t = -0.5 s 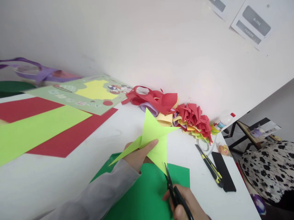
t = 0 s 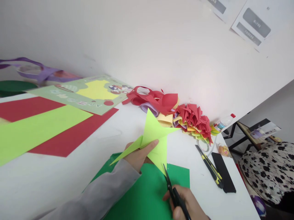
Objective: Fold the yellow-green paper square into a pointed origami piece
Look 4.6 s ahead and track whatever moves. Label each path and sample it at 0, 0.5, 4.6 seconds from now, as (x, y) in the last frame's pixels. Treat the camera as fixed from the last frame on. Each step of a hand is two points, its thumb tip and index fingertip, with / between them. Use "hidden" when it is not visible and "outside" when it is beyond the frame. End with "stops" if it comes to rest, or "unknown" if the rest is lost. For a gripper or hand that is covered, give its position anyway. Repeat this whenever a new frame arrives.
right hand: (173, 217)/(165, 202) (173, 218)/(165, 204) (175, 217)/(166, 209)

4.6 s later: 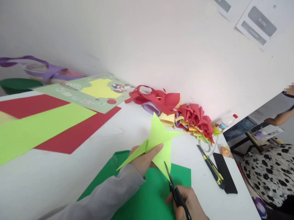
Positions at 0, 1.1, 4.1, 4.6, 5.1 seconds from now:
right hand: (177, 216)/(167, 208) (176, 218)/(166, 207) (172, 212)/(171, 216) (172, 210)/(176, 213) outside/(169, 212)

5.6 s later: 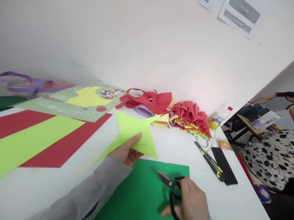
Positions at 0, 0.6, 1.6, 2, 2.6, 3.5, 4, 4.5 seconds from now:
yellow-green origami paper: (135, 133) (146, 140) (155, 149) (160, 154) (160, 156) (172, 165) (170, 166) (169, 164)
black scissors: (174, 186) (190, 170) (198, 162) stops
left hand: (140, 135)/(139, 128) (151, 145)/(150, 138) (159, 154)/(159, 151) (166, 160)/(164, 157) (167, 162)/(164, 158) (168, 189)/(175, 177) (163, 179)/(171, 176) (164, 177)/(172, 176)
right hand: (156, 215)/(178, 189) (182, 174)/(189, 168) (181, 175)/(178, 172) (172, 183)/(170, 185) (175, 185)/(174, 176) (174, 170)/(178, 175) (178, 178)/(172, 186) (175, 186)/(168, 191)

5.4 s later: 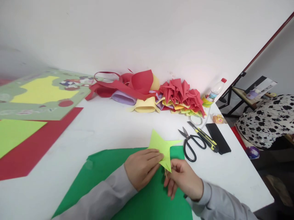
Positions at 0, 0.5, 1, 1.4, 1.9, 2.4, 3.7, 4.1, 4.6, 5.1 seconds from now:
yellow-green origami paper: (160, 149) (160, 148) (160, 147) (160, 148) (161, 148) (161, 150) (155, 148) (152, 147) (156, 149) (156, 150)
black scissors: (191, 141) (191, 141) (191, 141) (191, 141) (191, 141) (191, 141) (191, 141) (191, 141) (191, 140) (206, 133)
thin yellow-green paper scrap: hidden hidden hidden hidden (165, 172) (164, 173) (174, 154) hidden hidden hidden
left hand: (157, 162)/(164, 158) (159, 160)/(165, 158) (160, 162)/(166, 163) (160, 163)/(167, 164) (159, 162)/(166, 164) (158, 168)/(165, 165) (154, 163)/(161, 162) (151, 162)/(159, 160) (161, 172)/(164, 164) unknown
right hand: (161, 174)/(166, 175) (166, 159)/(162, 169) (166, 159)/(162, 167) (164, 165)/(164, 169) (162, 172)/(165, 175) (167, 177)/(164, 185) (178, 160)/(177, 165) (178, 157)/(179, 159) (189, 147)/(191, 140) (211, 142)/(210, 138)

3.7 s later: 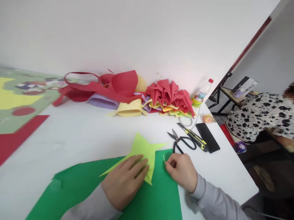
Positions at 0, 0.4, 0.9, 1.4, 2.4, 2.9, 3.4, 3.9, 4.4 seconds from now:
yellow-green origami paper: (142, 155) (139, 153) (144, 156) (144, 156) (144, 157) (145, 158) (146, 162) (145, 160) (141, 162)
black scissors: (180, 141) (180, 141) (181, 142) (196, 133) (222, 138) stops
left hand: (141, 171)/(149, 169) (138, 170)/(147, 167) (149, 180)/(153, 170) unknown
right hand: (168, 164)/(167, 170) (168, 161)/(170, 163) (179, 149)/(182, 142) (201, 142)/(201, 138) (164, 167)/(161, 149) (147, 188)/(147, 156) (147, 193)/(147, 160) (145, 187)/(148, 159) (121, 184)/(126, 164)

